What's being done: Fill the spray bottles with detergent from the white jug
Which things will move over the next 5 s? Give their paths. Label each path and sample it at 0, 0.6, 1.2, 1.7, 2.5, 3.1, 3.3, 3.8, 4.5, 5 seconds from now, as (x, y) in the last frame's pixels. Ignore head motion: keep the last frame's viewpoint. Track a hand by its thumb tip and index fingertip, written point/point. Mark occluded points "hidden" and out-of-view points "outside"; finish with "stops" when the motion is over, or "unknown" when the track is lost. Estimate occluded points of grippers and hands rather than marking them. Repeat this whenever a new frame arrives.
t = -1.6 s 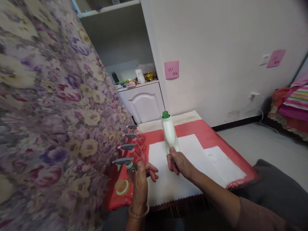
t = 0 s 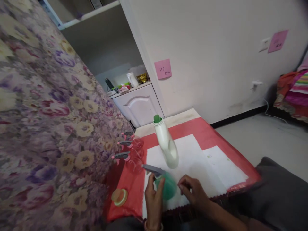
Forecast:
green translucent spray bottle body: (167, 186) (179, 184) (186, 182) (188, 180) (187, 179) (188, 180) (188, 180) (188, 180) (192, 179) (189, 180)
gray and green spray head with tube: (154, 171) (174, 166) (175, 167) (179, 162) (179, 164) (179, 163) (180, 162) (181, 161) (185, 164) (177, 160)
left hand: (163, 178)/(159, 171) (181, 178)/(174, 166) (183, 175)/(177, 166) (184, 175)/(176, 167) (184, 174)/(178, 168) (184, 175)/(176, 167) (184, 174)/(177, 167) (186, 174)/(179, 166) (185, 173)/(179, 160) (175, 174)/(174, 168)
right hand: (180, 186)/(179, 188) (175, 176)/(177, 169) (182, 177)/(180, 169) (184, 172)/(184, 165) (185, 172)/(185, 166) (186, 172)/(182, 166) (186, 171)/(183, 164) (186, 169)/(186, 165) (188, 167)/(186, 159) (182, 168)/(184, 161)

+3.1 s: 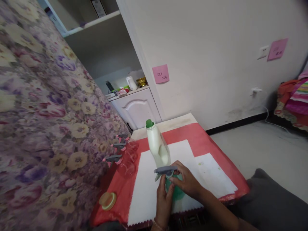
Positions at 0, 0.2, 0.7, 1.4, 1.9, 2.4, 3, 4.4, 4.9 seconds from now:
gray and green spray head with tube: (167, 171) (168, 170) (168, 170) (170, 173) (165, 168) (164, 168) (156, 170) (140, 182) (138, 183)
left hand: (172, 183)/(166, 175) (172, 183)/(167, 175) (173, 183)/(168, 173) (170, 182)/(167, 168) (162, 182)/(162, 176) (165, 181)/(165, 173) (163, 175)/(160, 169) (133, 190)/(139, 186) (131, 193)/(133, 182)
right hand: (173, 181)/(169, 175) (173, 180)/(170, 172) (172, 178)/(172, 174) (173, 176)/(172, 168) (169, 176)/(172, 169) (171, 178)/(173, 172) (172, 181)/(171, 174) (171, 184)/(172, 176) (176, 196)/(175, 173)

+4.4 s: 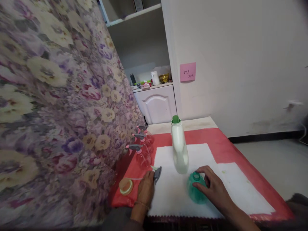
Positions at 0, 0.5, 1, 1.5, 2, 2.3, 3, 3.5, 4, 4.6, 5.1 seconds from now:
white detergent jug: (180, 146) (180, 146) (180, 146) (179, 145) (190, 144) (203, 149) (212, 160) (214, 157) (230, 172) (233, 171) (232, 170)
green translucent spray bottle body: (198, 189) (197, 185) (176, 185) (178, 185) (178, 184) (172, 176) (177, 164) (177, 165) stops
left hand: (150, 179)/(155, 177) (147, 181)/(150, 171) (173, 192)/(168, 175) (178, 195)/(172, 172) (177, 194)/(171, 171) (173, 184)/(166, 167) (178, 169)/(173, 155) (178, 171)/(174, 156) stops
right hand: (196, 182)/(196, 175) (197, 196)/(198, 173) (177, 196)/(178, 171) (173, 157)/(176, 153) (188, 141)/(194, 149) (201, 149)/(210, 156) (215, 163)/(224, 173) (207, 149)/(216, 153) (210, 162)/(207, 146) (209, 166)/(204, 151) (205, 165)/(201, 149)

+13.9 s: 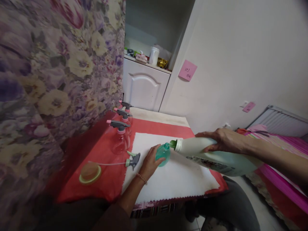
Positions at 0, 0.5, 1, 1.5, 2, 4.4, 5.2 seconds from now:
white detergent jug: (216, 157) (216, 157) (215, 162) (211, 162) hidden (177, 132) (177, 132)
green translucent spray bottle body: (163, 155) (163, 155) (162, 155) (162, 155) (162, 155) (176, 172) (176, 171)
gray and green spray head with tube: (133, 160) (133, 160) (133, 160) (133, 160) (133, 160) (145, 155) (192, 133)
left hand: (163, 158)/(162, 145) (163, 158)/(162, 145) (162, 159)/(161, 145) (160, 162)/(161, 145) (159, 163)/(160, 146) (138, 161)/(143, 157) (202, 144)/(187, 135)

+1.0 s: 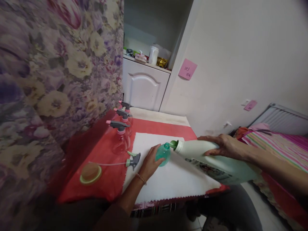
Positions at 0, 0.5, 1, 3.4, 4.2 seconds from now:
white detergent jug: (215, 162) (212, 162) hidden (177, 132) (177, 132)
green translucent spray bottle body: (163, 155) (163, 155) (162, 155) (177, 172) (176, 171)
gray and green spray head with tube: (134, 160) (134, 160) (134, 160) (145, 155) (192, 133)
left hand: (162, 159)/(161, 145) (160, 162)/(161, 145) (159, 163)/(160, 146) (139, 162)/(143, 157) (202, 144)/(187, 135)

